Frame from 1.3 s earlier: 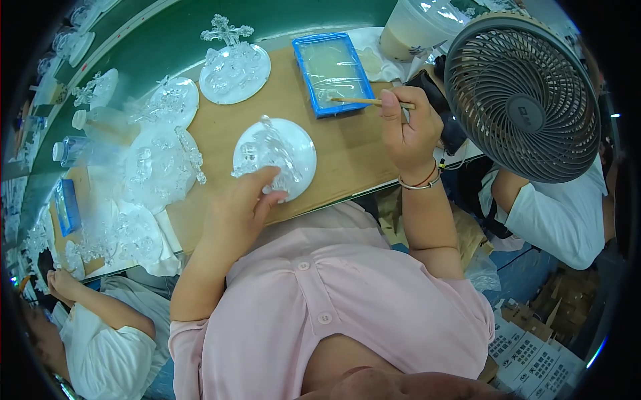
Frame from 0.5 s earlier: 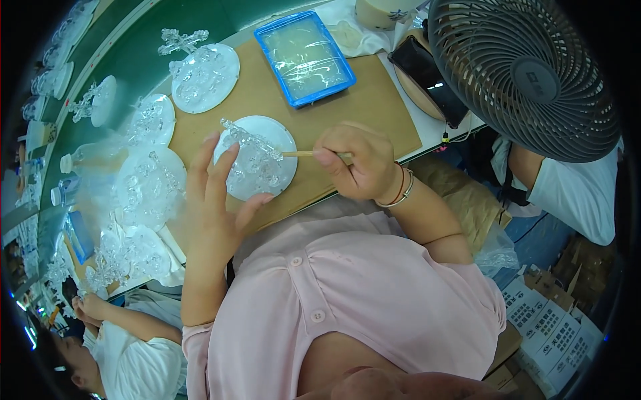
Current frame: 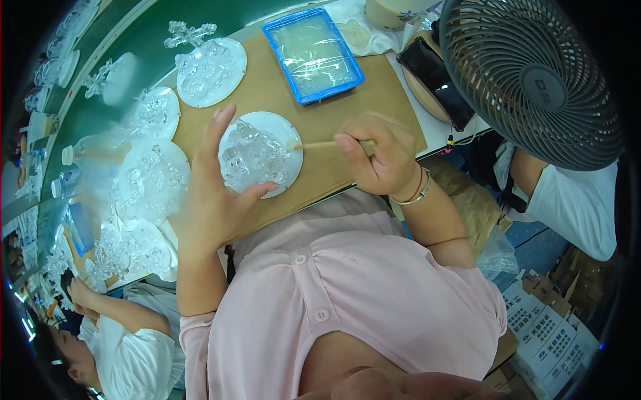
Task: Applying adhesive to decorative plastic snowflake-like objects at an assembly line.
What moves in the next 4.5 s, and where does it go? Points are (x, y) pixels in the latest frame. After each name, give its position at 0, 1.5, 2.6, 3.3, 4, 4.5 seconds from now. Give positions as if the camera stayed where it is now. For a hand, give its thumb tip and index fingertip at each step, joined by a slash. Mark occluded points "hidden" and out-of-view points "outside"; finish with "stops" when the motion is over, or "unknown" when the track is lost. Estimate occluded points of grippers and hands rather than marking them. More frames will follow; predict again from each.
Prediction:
wooden glue brush: (329, 144) (326, 136) (357, 146) (387, 138) (341, 87) (355, 75)
clear cross ornament on white base: (260, 154) (272, 159) (121, 50) stops
clear cross ornament on white base: (155, 177) (155, 177) (155, 177) (171, 184) (234, 152) (237, 152)
left hand: (272, 185)/(234, 116) (253, 166)/(268, 121) (108, 54)/(105, 30) (156, 191)/(152, 193) (200, 167)/(183, 143) (193, 165)/(182, 151)
right hand: (337, 134)/(345, 131) (352, 124)/(356, 125) (404, 224)/(404, 192) (441, 209)/(448, 179) (362, 83)/(368, 80) (378, 62)/(382, 65)

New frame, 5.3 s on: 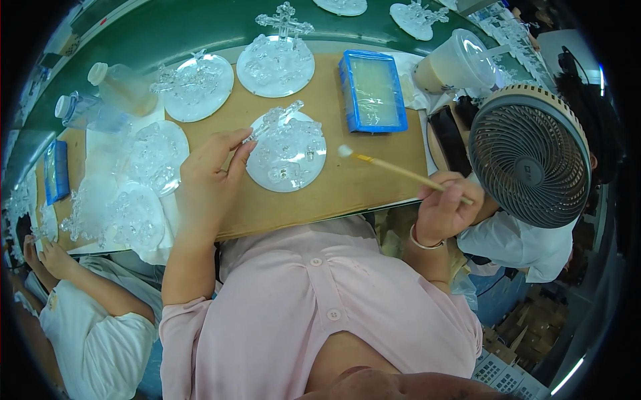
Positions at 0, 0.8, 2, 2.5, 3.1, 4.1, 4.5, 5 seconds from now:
wooden glue brush: (403, 172) (330, 160) (282, 176) (304, 143) (350, 125) (349, 176) (364, 172) (362, 184)
clear cross ornament on white base: (285, 149) (284, 148) (284, 148) (285, 148) (288, 150) (285, 156) (288, 159) (284, 166)
left hand: (250, 145)/(247, 133) (251, 147)/(250, 133) (260, 146)/(257, 135) (255, 148)/(255, 131) (258, 145)/(262, 123) (250, 160)/(246, 144) (248, 183)/(277, 123) (259, 198)/(260, 154)
right hand: (454, 188)/(452, 180) (347, 161)/(355, 160) (301, 196)/(295, 200) (323, 145)/(323, 140) (365, 118)/(364, 118) (366, 182)/(369, 181) (382, 178)/(382, 176) (377, 186)/(378, 185)

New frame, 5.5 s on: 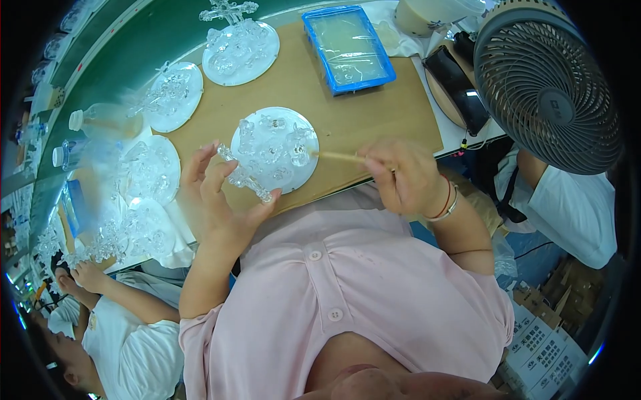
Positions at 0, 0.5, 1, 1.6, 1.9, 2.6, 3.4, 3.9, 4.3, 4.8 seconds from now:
wooden glue brush: (349, 157) (350, 157) (328, 172) (324, 169) (361, 166) (420, 99) (352, 132) (334, 127) (338, 157) (343, 173)
clear cross ornament on white base: (272, 152) (272, 149) (269, 147) (270, 145) (272, 147) (260, 138) (263, 139) (265, 141) (270, 144) (273, 146)
left hand: (270, 187)/(232, 159) (276, 187)/(230, 158) (280, 187)/(233, 159) (288, 181)/(236, 161) (279, 188)/(229, 159) (240, 173)/(226, 157) (244, 178)/(232, 170) (246, 177)/(235, 171) (276, 186)/(259, 171) (252, 172)/(245, 152)
right hand: (367, 162)/(369, 160) (373, 163)/(372, 164) (355, 189)/(355, 188) (352, 190)/(354, 179) (382, 174)/(383, 167) (454, 115)/(447, 111) (375, 135)/(375, 129) (350, 133)/(347, 126) (361, 162)/(360, 160) (373, 167)/(369, 167)

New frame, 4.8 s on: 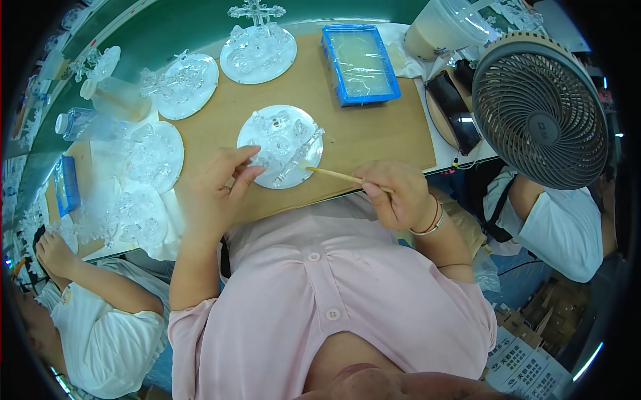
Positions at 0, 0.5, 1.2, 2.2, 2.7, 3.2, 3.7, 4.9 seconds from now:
wooden glue brush: (347, 177) (398, 97) (355, 145) (360, 155) (355, 146) (346, 174) (359, 151) (399, 162)
clear cross ornament on white base: (280, 147) (279, 137) (291, 136) (309, 133) (314, 135) (299, 135) (294, 136) outside
left hand: (257, 169)/(253, 148) (275, 166)/(266, 155) (270, 171)/(267, 161) (280, 165)/(279, 156) (288, 166)/(289, 155) (286, 167)/(286, 157) (291, 171)/(296, 159) (240, 20)/(263, 6)
right hand: (375, 174)/(371, 173) (423, 96)/(418, 95) (375, 140)/(374, 138) (368, 151)/(372, 148) (364, 148)/(368, 144) (364, 185)/(367, 184) (381, 156)/(380, 152) (431, 197)/(440, 189)

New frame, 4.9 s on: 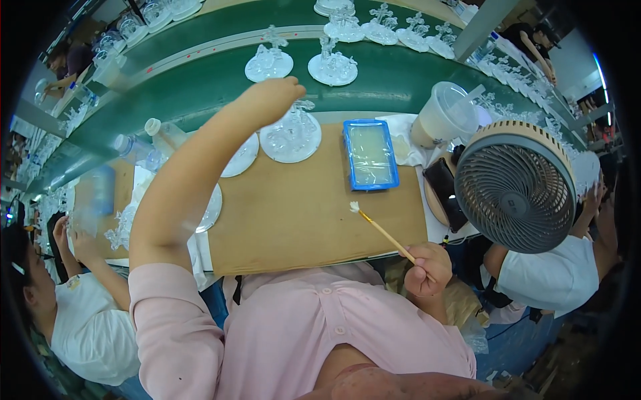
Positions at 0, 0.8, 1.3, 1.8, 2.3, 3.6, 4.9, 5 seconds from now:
wooden glue brush: (389, 237) (393, 183) (401, 180) (408, 182) (395, 227) (339, 230) (305, 208) (314, 208)
clear cross ornament on white base: (290, 134) (299, 215) (305, 218) stops
left hand: (284, 103)/(303, 93) (272, 210)/(269, 191) (277, 212)/(276, 201) (278, 211)/(277, 201) (280, 210)/(278, 202) (286, 207)/(283, 203) (281, 212)/(288, 200) (280, 212)/(286, 202)
right hand: (411, 265)/(419, 259) (410, 179)/(411, 179) (417, 177)/(418, 176) (433, 179)/(431, 181) (434, 237)/(432, 232) (347, 235)/(353, 230) (308, 228)/(309, 222) (320, 213)/(323, 210)

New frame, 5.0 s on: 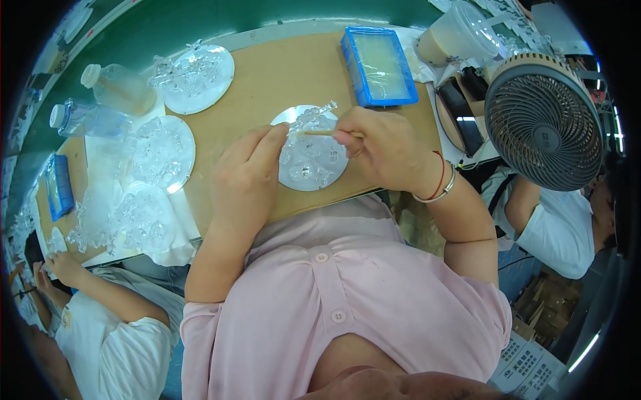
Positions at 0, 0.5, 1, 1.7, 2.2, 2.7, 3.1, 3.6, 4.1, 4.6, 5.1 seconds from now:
wooden glue brush: (327, 133) (355, 148) (385, 126) (378, 176) (361, 179) (387, 168) (377, 181) (380, 179) (365, 171) (380, 181) (440, 137)
clear cross ornament on white base: (309, 147) (314, 146) (315, 146) (313, 145) (308, 147) (314, 146) (317, 142) (321, 141) (324, 141) (323, 137) (318, 136)
left hand: (276, 145)/(285, 129) (273, 144)/(279, 133) (270, 140)/(274, 133) (268, 145)/(261, 132) (262, 157)/(256, 130) (276, 180)/(278, 121) (292, 175)/(296, 117) (312, 175)/(299, 126) (319, 178)/(302, 131) (326, 167)/(306, 123) (294, 160)/(285, 124)
right hand: (336, 139)/(340, 134) (367, 155)/(374, 151) (396, 120)/(397, 123) (397, 193)/(398, 189) (380, 199)/(383, 195) (403, 176)/(402, 175) (399, 186)/(398, 185) (398, 194)/(399, 195) (387, 185)/(387, 182) (397, 188)/(398, 187) (465, 160)/(457, 150)

